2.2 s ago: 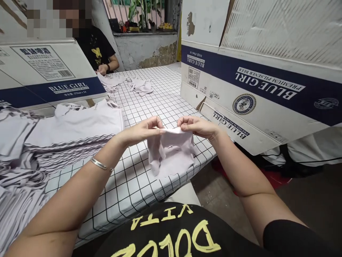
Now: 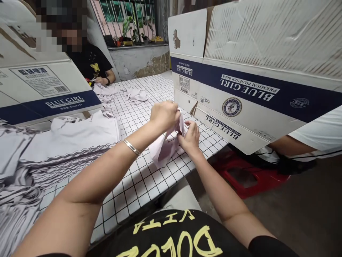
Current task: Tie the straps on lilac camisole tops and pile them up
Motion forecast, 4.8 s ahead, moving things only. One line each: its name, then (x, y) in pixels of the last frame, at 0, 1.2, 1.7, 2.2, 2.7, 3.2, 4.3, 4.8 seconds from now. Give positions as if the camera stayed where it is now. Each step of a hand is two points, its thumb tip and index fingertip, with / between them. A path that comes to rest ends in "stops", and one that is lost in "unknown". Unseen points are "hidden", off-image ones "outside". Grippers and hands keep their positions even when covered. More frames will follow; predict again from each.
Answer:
lilac camisole top: (167, 143) (164, 97) (166, 142) (166, 152) (163, 99) (169, 159) (163, 162) (161, 162)
left hand: (176, 111)/(174, 114) (136, 100)/(135, 106) (146, 153)/(146, 156) (136, 167)/(139, 165) unknown

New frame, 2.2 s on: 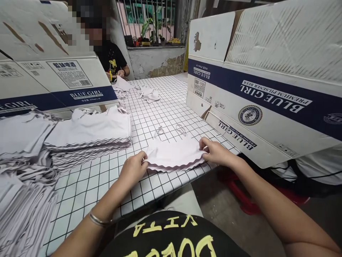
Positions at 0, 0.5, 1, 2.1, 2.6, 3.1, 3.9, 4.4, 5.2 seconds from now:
lilac camisole top: (174, 153) (177, 101) (177, 162) (171, 163) (169, 164) (167, 163) (174, 164) (171, 166) (171, 166)
right hand: (207, 155)/(202, 150) (215, 98)/(214, 96) (214, 166)/(210, 163) (146, 116)/(149, 116) (153, 139)/(156, 138) (154, 121)/(158, 123) (160, 166)/(159, 170) (171, 167)/(168, 166) (168, 166)/(172, 171)

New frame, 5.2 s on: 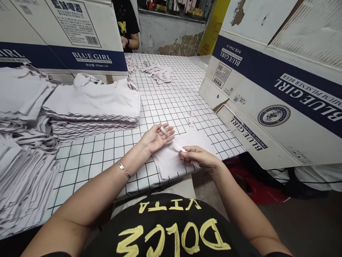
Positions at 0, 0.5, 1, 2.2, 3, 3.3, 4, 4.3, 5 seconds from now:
left hand: (163, 126)/(167, 125) (166, 126)/(169, 124) (164, 122)/(167, 126) (173, 148)/(168, 151) (169, 147)/(165, 152) (170, 148)/(166, 153) (170, 147)/(165, 152) (167, 158)/(165, 144) (165, 186)/(171, 171)
right hand: (181, 154)/(183, 159) (178, 150)/(181, 142) (190, 161)/(189, 160) (173, 141)/(174, 143) (172, 144)/(173, 145) (172, 144)/(173, 146) (169, 146)/(171, 147) (168, 138)/(171, 132) (151, 124)/(151, 122)

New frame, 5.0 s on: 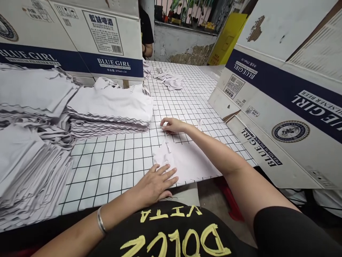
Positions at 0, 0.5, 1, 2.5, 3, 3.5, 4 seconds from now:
lilac camisole top: (186, 162) (185, 162) (186, 161) (185, 162) (189, 162) (201, 167) (196, 165)
left hand: (172, 194)/(179, 179) (170, 193)/(179, 181) (170, 193)/(178, 182) (210, 122)/(204, 123) (222, 106)/(218, 105) (226, 138)/(228, 139) (215, 133)/(219, 132)
right hand: (162, 129)/(161, 127) (162, 130)/(158, 126) (164, 129)/(163, 130) (195, 168)/(192, 156) (197, 168)/(194, 157) (231, 146)/(222, 146) (216, 149)/(214, 151)

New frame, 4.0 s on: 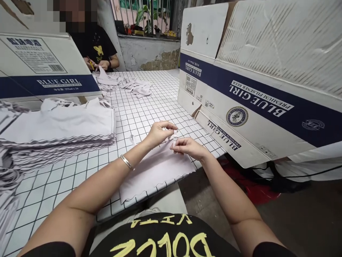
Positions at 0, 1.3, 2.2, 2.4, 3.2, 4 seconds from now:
lilac camisole top: (158, 168) (156, 170) (155, 170) (155, 170) (156, 164) (53, 92)
left hand: (172, 132)/(176, 130) (166, 156)/(164, 158) (166, 156)/(162, 159) (166, 157)/(162, 159) (128, 178)/(120, 185) outside
right hand: (173, 148)/(174, 150) (168, 151)/(169, 152) (167, 153)/(169, 154) (167, 153)/(169, 155) (187, 158)/(191, 161) (101, 88)/(104, 87)

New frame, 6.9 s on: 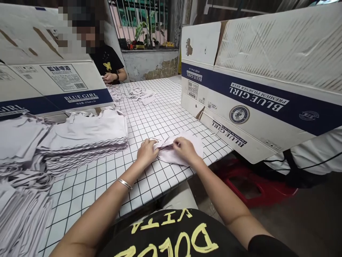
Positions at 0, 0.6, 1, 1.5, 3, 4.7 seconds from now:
lilac camisole top: (179, 148) (192, 149) (198, 148) (200, 147) (189, 155) (174, 118)
left hand: (159, 147)/(157, 143) (177, 152)/(176, 150) (198, 161)/(190, 148) (177, 144)/(177, 143) (170, 166)/(174, 167) (134, 109)/(128, 110)
right hand: (174, 143)/(174, 145) (217, 152)/(216, 152) (219, 145)/(222, 147) (220, 126)/(212, 131) (201, 124)/(194, 132) (219, 110)/(221, 111)

